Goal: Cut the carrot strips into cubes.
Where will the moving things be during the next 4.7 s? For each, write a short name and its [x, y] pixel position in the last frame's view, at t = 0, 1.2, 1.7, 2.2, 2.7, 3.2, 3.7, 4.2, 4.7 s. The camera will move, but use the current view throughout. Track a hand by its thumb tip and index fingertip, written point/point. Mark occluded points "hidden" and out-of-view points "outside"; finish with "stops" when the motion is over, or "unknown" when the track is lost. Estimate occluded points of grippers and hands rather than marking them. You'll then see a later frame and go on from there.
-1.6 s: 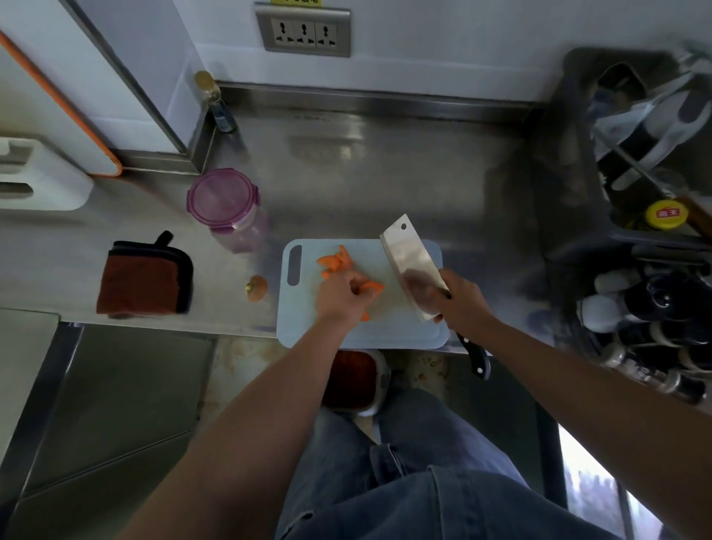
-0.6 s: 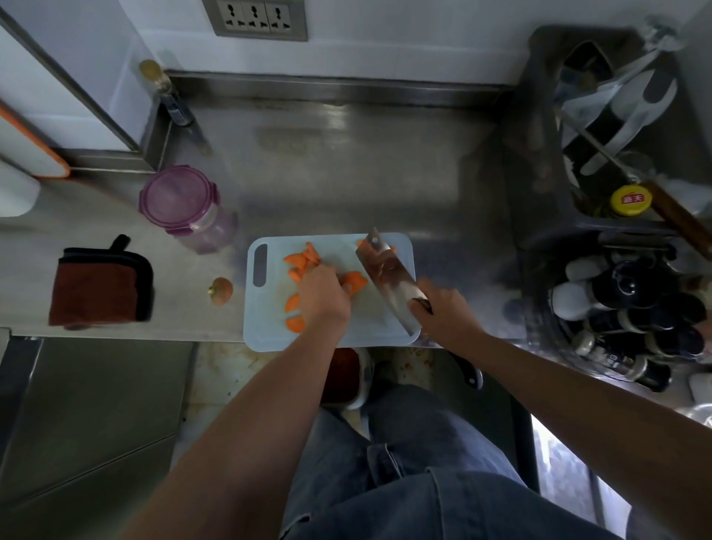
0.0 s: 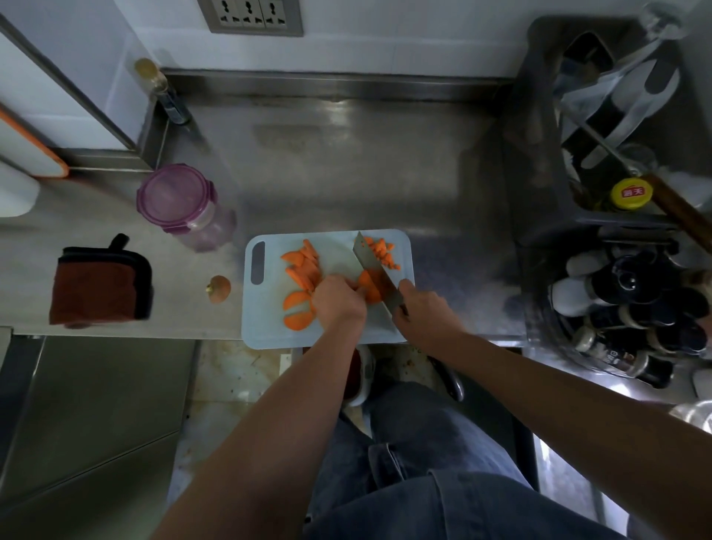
cleaver with black handle: [383, 281] [373, 274] [366, 274] [367, 270] [364, 271] [358, 270] [359, 270] [404, 250] [383, 267]
left hand: [360, 284]/[353, 288] [365, 286]/[361, 298] [367, 293]/[358, 298] [366, 291]/[361, 300] [360, 291]/[361, 303] [366, 299]/[361, 302] [362, 290]/[361, 301] [362, 295]/[381, 265] [365, 285]/[360, 272]
right hand: [396, 307]/[399, 297] [391, 297]/[387, 274] [389, 306]/[383, 281] [390, 297]/[388, 275] [393, 299]/[371, 248] [390, 308]/[366, 252] [386, 297]/[371, 245] [412, 269]/[415, 223] [393, 278]/[389, 249]

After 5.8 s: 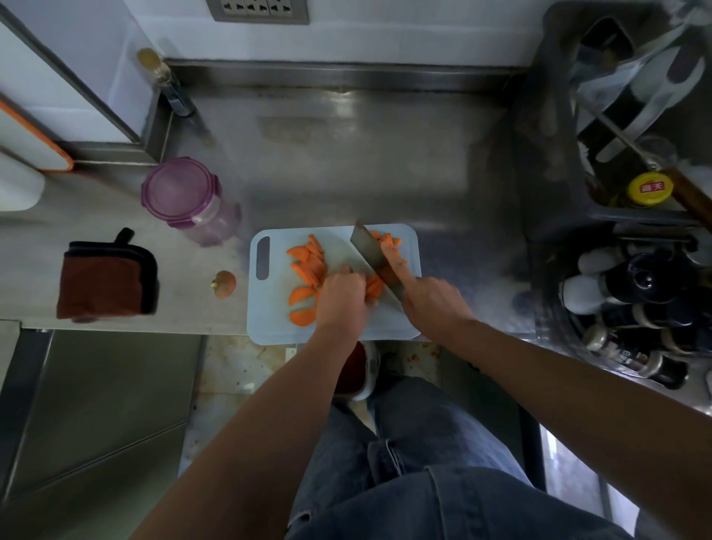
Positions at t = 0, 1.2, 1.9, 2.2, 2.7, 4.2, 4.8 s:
cleaver with black handle: [379, 262] [375, 258] [363, 261] [372, 259] [367, 270] [355, 265] [364, 273]
left hand: [373, 292]/[363, 281] [367, 287]/[364, 282] [367, 291]/[363, 285] [368, 291]/[362, 278] [362, 286]/[359, 287] [354, 290]/[353, 289] [353, 289]/[353, 291]
right hand: [404, 289]/[391, 236] [395, 283]/[389, 231] [395, 305]/[379, 247] [392, 288]/[385, 235] [393, 303]/[376, 246] [385, 311]/[373, 254] [383, 304]/[377, 251]

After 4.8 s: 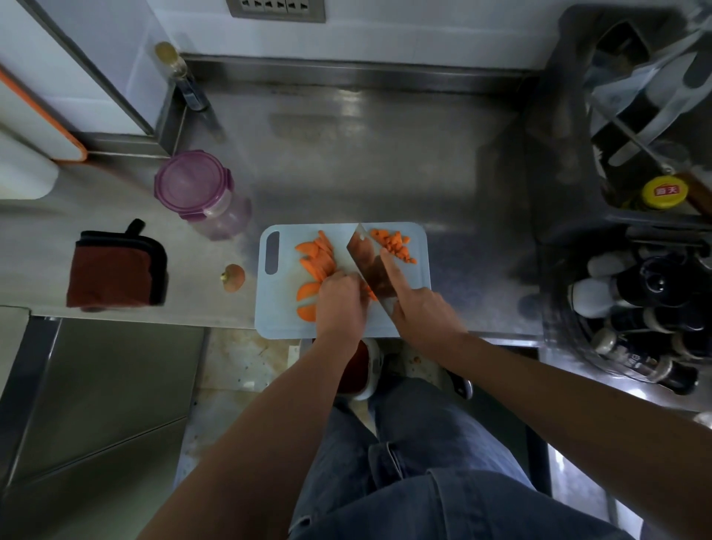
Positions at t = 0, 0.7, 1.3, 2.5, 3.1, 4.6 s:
cleaver with black handle: [374, 269] [372, 268] [367, 264] [398, 304] [408, 273] [418, 256]
bunch of orange carrot pieces: [370, 292] [370, 293] [367, 292] [384, 269] hidden [403, 279]
left hand: [362, 286]/[361, 288] [358, 284]/[360, 290] [357, 288]/[361, 290] [330, 294]/[328, 287] [346, 308]/[340, 272] [367, 297]/[380, 249]
right hand: [392, 302]/[388, 248] [393, 303]/[389, 247] [386, 301]/[384, 247] [425, 315]/[419, 304] [429, 283]/[427, 273] [424, 268]/[428, 255]

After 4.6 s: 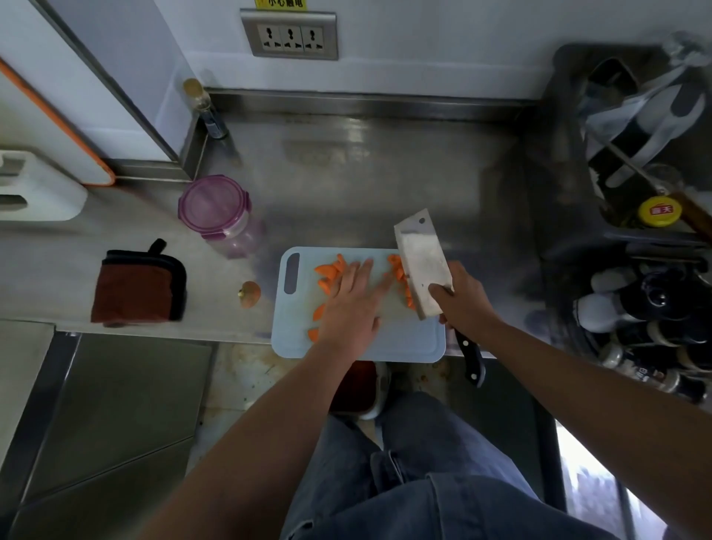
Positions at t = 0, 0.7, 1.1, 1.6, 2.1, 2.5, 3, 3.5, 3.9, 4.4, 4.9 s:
cleaver with black handle: [427, 273] [439, 264] [402, 284] [386, 294] [366, 277] [385, 267] [385, 280] [391, 285] stops
bunch of orange carrot pieces: [409, 296] [409, 296] [413, 294] [401, 284] hidden hidden hidden hidden hidden hidden hidden
bunch of half-round carrot slices: [316, 323] [316, 323] [316, 323] [316, 323] [316, 323] [325, 331] [319, 332] [332, 331] [337, 330] [340, 324] [343, 318]
left hand: [378, 312]/[390, 266] [398, 284]/[400, 282] [402, 250]/[414, 272] [360, 259]/[361, 272] [344, 257]/[360, 269] [331, 312]/[311, 313] [329, 337]/[314, 320] [340, 329]/[342, 304] [351, 328]/[340, 306] [348, 318]/[351, 287] [355, 302]/[349, 299]
right hand: [433, 284]/[436, 271] [444, 281]/[448, 270] [424, 293]/[416, 274] [407, 269]/[397, 269] [377, 316]/[377, 275] [399, 281]/[396, 289] [396, 294]/[397, 307] [406, 304]/[403, 309] [409, 307]/[405, 312] [412, 310]/[410, 317] [410, 306]/[413, 317]

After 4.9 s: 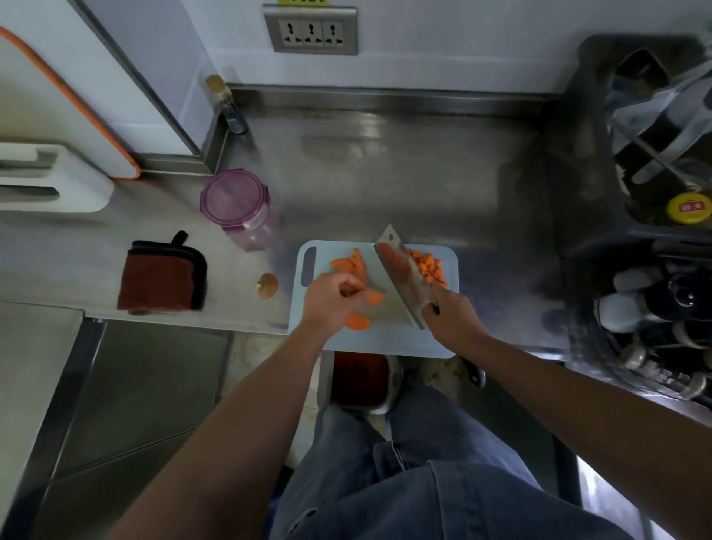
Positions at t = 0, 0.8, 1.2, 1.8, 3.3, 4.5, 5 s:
cleaver with black handle: [407, 283] [405, 285] [403, 286] [401, 282] [427, 291] [414, 296] [419, 282]
bunch of half-round carrot slices: [363, 308] [347, 321] [347, 317] [345, 319] [410, 318] [412, 309] [415, 307]
left hand: [371, 295]/[365, 292] [339, 302]/[335, 300] [332, 300]/[338, 294] [342, 309]/[340, 312] [396, 312]/[405, 297] [393, 297]/[392, 307] [400, 298]/[401, 311]
right hand: [427, 301]/[430, 311] [420, 306]/[422, 308] [421, 309]/[423, 314] [422, 305]/[425, 313] [437, 307]/[438, 318] [438, 330]/[438, 330] [436, 309]/[434, 277]

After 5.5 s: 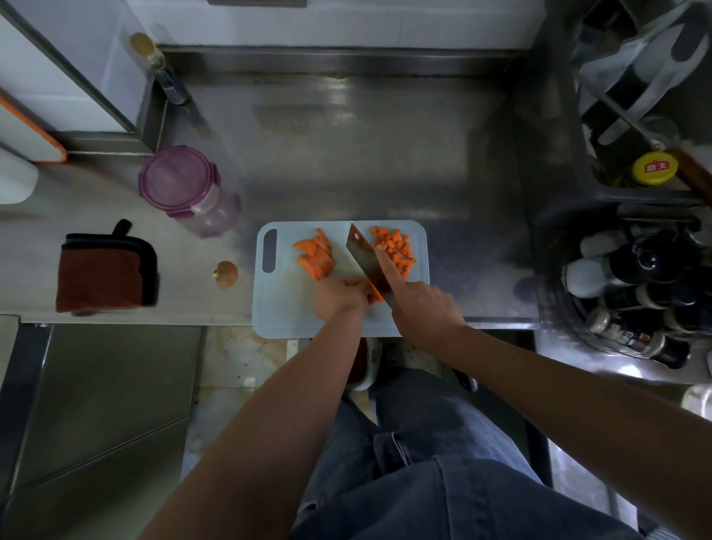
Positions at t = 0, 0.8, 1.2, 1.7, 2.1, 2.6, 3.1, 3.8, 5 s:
cleaver with black handle: [372, 267] [372, 269] [372, 262] [367, 265] [360, 263] [383, 241] [424, 240] [402, 254] [380, 258]
bunch of half-round carrot slices: [375, 293] [371, 293] [373, 292] [372, 296] [369, 297] [375, 287] [383, 289] [379, 291] [365, 282]
left hand: [370, 276]/[366, 287] [373, 286]/[371, 291] [364, 282]/[371, 296] [367, 283]/[369, 293] [369, 284]/[370, 288] [364, 278]/[363, 298] [367, 285]/[400, 270] [365, 285]/[370, 279] [360, 283]/[359, 266]
right hand: [395, 301]/[384, 241] [390, 297]/[388, 241] [391, 293]/[385, 236] [396, 305]/[378, 243] [390, 307]/[376, 248] [399, 268]/[397, 206] [432, 264]/[445, 204] [411, 275]/[418, 219] [394, 277]/[391, 227]

